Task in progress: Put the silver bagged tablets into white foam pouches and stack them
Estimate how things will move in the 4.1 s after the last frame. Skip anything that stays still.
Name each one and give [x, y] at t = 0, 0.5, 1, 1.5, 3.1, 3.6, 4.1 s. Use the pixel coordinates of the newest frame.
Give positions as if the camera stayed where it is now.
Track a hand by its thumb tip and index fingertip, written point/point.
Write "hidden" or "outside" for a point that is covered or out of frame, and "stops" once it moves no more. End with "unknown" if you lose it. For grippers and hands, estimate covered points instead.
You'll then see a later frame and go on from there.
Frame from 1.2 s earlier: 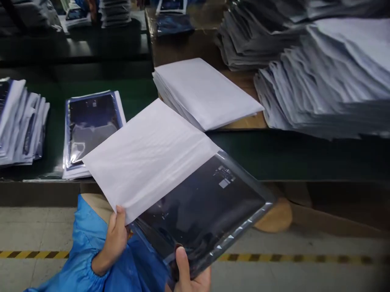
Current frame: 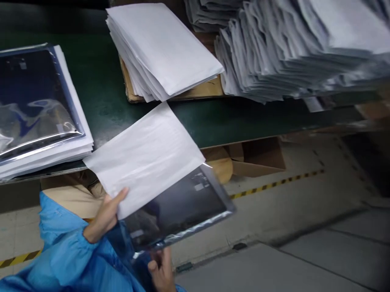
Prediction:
silver bagged tablet: [174, 208] [125, 220] [129, 225] [127, 237] hidden hidden hidden
white foam pouch: [146, 158] [142, 185] [140, 190] [131, 204] hidden [142, 13] [133, 30]
left hand: [127, 189]/[127, 182] [117, 184]/[117, 182] [119, 186]/[120, 190] [112, 199]/[112, 205] unknown
right hand: [154, 253]/[156, 237] [173, 198]/[169, 191] [171, 207]/[162, 206] [160, 230]/[152, 234] unknown

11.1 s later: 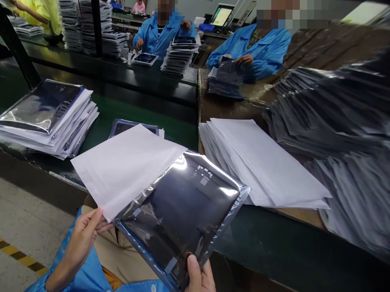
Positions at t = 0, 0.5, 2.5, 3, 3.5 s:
silver bagged tablet: [182, 215] [179, 217] hidden hidden [171, 222]
white foam pouch: [125, 168] [125, 168] [131, 158] [140, 158] [141, 157]
left hand: [103, 208]/[113, 209] [104, 209]/[114, 207] [158, 181]/[149, 180] [141, 179]/[157, 178] [110, 194]/[117, 182]

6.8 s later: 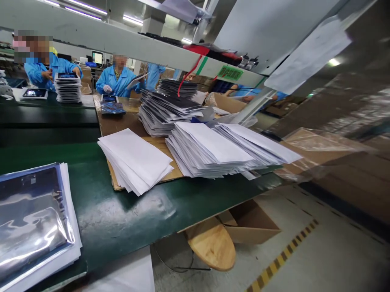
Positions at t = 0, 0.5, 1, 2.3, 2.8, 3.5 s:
white foam pouch: hidden outside outside hidden [136, 153] [140, 162]
silver bagged tablet: [29, 219] [29, 219] [29, 219] [29, 219] [29, 219] [43, 228]

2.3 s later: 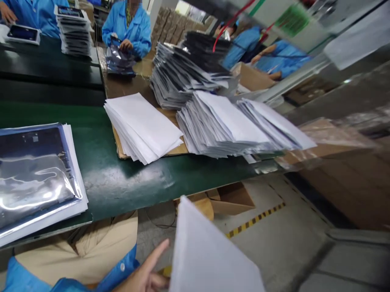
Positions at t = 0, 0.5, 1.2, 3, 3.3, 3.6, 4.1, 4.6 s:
white foam pouch: hidden [142, 118] [146, 132] stops
silver bagged tablet: [34, 174] [34, 174] [44, 186] hidden hidden hidden [92, 213] [89, 204]
white foam pouch: hidden hidden [38, 231] hidden [17, 149] [26, 165] [27, 171] [22, 177]

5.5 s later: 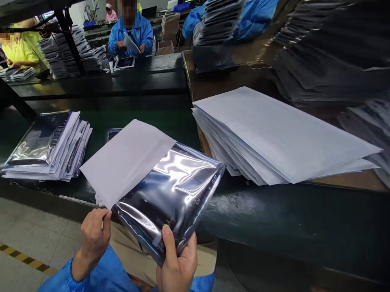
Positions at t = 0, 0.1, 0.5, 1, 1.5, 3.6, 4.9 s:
silver bagged tablet: [166, 195] [168, 192] [174, 198] [187, 268] outside outside hidden
white foam pouch: [127, 161] [129, 158] [135, 167] [145, 189] [193, 254] [193, 268] [181, 283]
left hand: [106, 211]/[109, 213] [105, 207]/[107, 208] [103, 218]/[108, 219] [122, 220]/[118, 206] [152, 228]/[153, 231] unknown
right hand: [167, 226]/[179, 214] [167, 227]/[180, 216] [170, 230]/[185, 217] outside outside outside outside

